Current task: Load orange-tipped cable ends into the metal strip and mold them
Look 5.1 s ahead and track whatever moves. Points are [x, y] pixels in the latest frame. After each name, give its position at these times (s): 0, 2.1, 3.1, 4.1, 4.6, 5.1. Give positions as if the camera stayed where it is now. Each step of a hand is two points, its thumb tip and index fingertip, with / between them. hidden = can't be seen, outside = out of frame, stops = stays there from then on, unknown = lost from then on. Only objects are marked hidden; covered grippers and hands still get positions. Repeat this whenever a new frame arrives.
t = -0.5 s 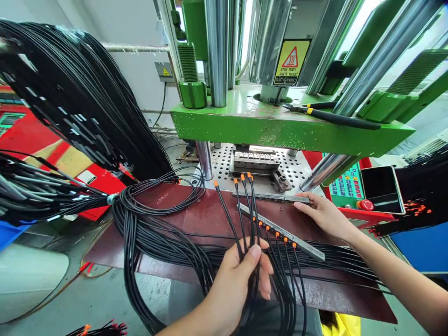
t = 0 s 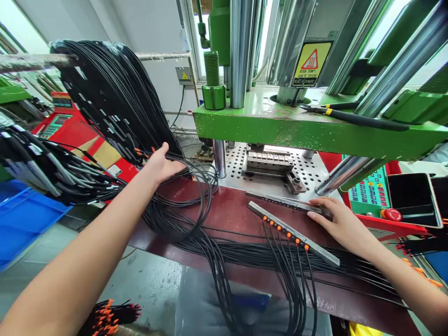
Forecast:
metal holder strip: [287, 203] [280, 195] stops
metal holder strip: [294, 233] [265, 154] stops
small bunch of orange-tipped black cables: [178, 163] [205, 171] stops
small bunch of orange-tipped black cables: [293, 275] [287, 199] [286, 198] [286, 200] stops
left hand: [170, 144]/[179, 146] [254, 160]/[260, 152] [261, 164]/[271, 162] [253, 161]/[259, 155] [264, 159]/[261, 155] [267, 162]/[270, 157]
right hand: [311, 213]/[309, 203] [284, 155]/[284, 157] [281, 159]/[276, 157] [272, 158]/[268, 159] [272, 160]/[273, 155] [272, 163]/[270, 160]

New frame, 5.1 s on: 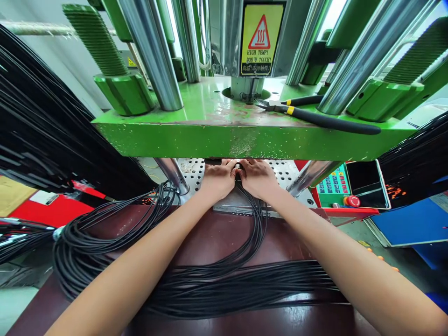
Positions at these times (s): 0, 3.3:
small bunch of orange-tipped black cables: [257, 217] [244, 215]
left hand: [235, 169]/[238, 161] [240, 222]/[229, 211]
right hand: [241, 170]/[239, 165] [240, 187]/[238, 175]

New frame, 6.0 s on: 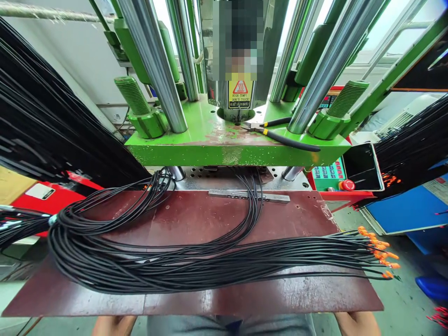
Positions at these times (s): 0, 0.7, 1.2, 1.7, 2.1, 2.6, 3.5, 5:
small bunch of orange-tipped black cables: hidden hidden hidden hidden [217, 240] [220, 251] [302, 278] [267, 289]
large bundle of black cables: [199, 273] [192, 275] [207, 264] [199, 271] [194, 275] [195, 278] [195, 273] [195, 273]
left hand: [147, 292]/[148, 287] [282, 268]/[273, 246] [221, 262]/[211, 254] [214, 248]/[216, 252] [215, 251]/[212, 260] [210, 261]/[214, 256] [222, 322]/[222, 317] [282, 259]/[279, 255]
right hand: [329, 296]/[328, 298] [280, 270]/[279, 238] [272, 261]/[284, 239] [233, 255]/[229, 240] [227, 236]/[227, 238] [230, 252]/[233, 252] [363, 233]/[352, 225] [278, 201]/[279, 197]

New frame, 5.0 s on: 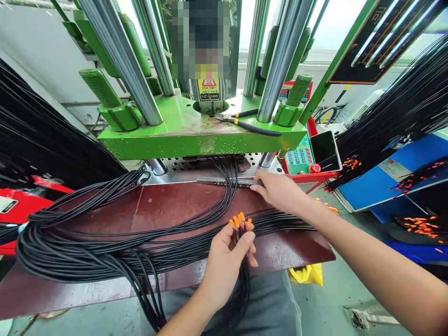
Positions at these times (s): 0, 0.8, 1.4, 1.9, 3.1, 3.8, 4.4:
metal holder strip: [231, 183] [272, 209] [273, 207] [271, 207] [270, 214] [277, 211] [270, 214]
small bunch of orange-tipped black cables: [242, 257] [254, 260] [256, 261] [252, 262] [250, 268] [247, 264] [247, 271]
left hand: [254, 230]/[253, 229] [279, 236]/[272, 243] [281, 232]/[271, 237] [267, 234]/[267, 241] [262, 228]/[260, 238] [231, 199]/[241, 213] [253, 227]/[246, 225]
right hand: [254, 186]/[256, 183] [282, 221]/[282, 240] [282, 222]/[278, 238] [282, 223]/[280, 240] [280, 227]/[275, 240] [286, 220]/[279, 235] [281, 227]/[278, 242]

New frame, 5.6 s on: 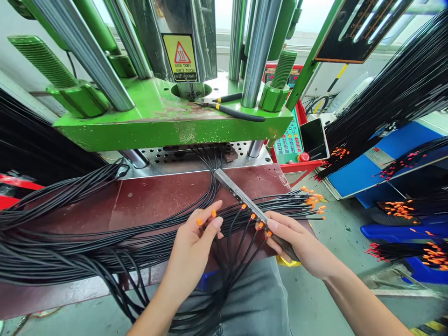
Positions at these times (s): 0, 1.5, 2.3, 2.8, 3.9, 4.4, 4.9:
metal holder strip: [253, 208] [246, 223] [242, 229] [254, 213] [219, 211] stops
metal holder strip: hidden [202, 145] [202, 145] [202, 145] hidden [205, 171] [216, 184]
small bunch of orange-tipped black cables: [215, 182] [215, 182] [215, 182] [218, 186] [211, 185] [210, 230] hidden
small bunch of orange-tipped black cables: [230, 266] [236, 262] [235, 263] [253, 243] [230, 236] stops
left hand: [221, 216]/[222, 204] [228, 232]/[224, 229] [225, 219]/[229, 222] [226, 168]/[223, 171] [214, 171]/[219, 174] [213, 229]/[228, 239] unknown
right hand: [265, 218]/[262, 233] [259, 229]/[259, 241] [253, 237]/[257, 249] [265, 210]/[271, 226] unknown

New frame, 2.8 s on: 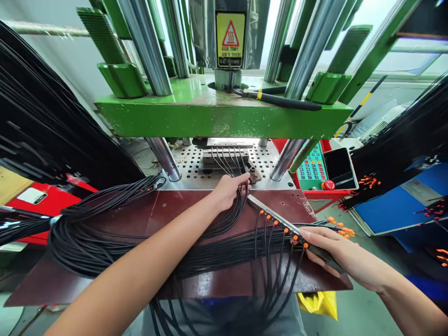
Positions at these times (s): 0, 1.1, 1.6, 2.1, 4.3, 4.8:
metal holder strip: [290, 229] [244, 220] [244, 220] [244, 220] [221, 148] [216, 147]
metal holder strip: [225, 147] hidden [226, 174] [237, 190] stops
small bunch of orange-tipped black cables: [239, 191] [233, 190] [240, 242] hidden [142, 186] [142, 186]
small bunch of orange-tipped black cables: [280, 271] [250, 255] [250, 255] [250, 255] [240, 194] [238, 192]
left hand: [251, 172]/[247, 176] [238, 173]/[243, 177] [244, 239]/[260, 258] unknown

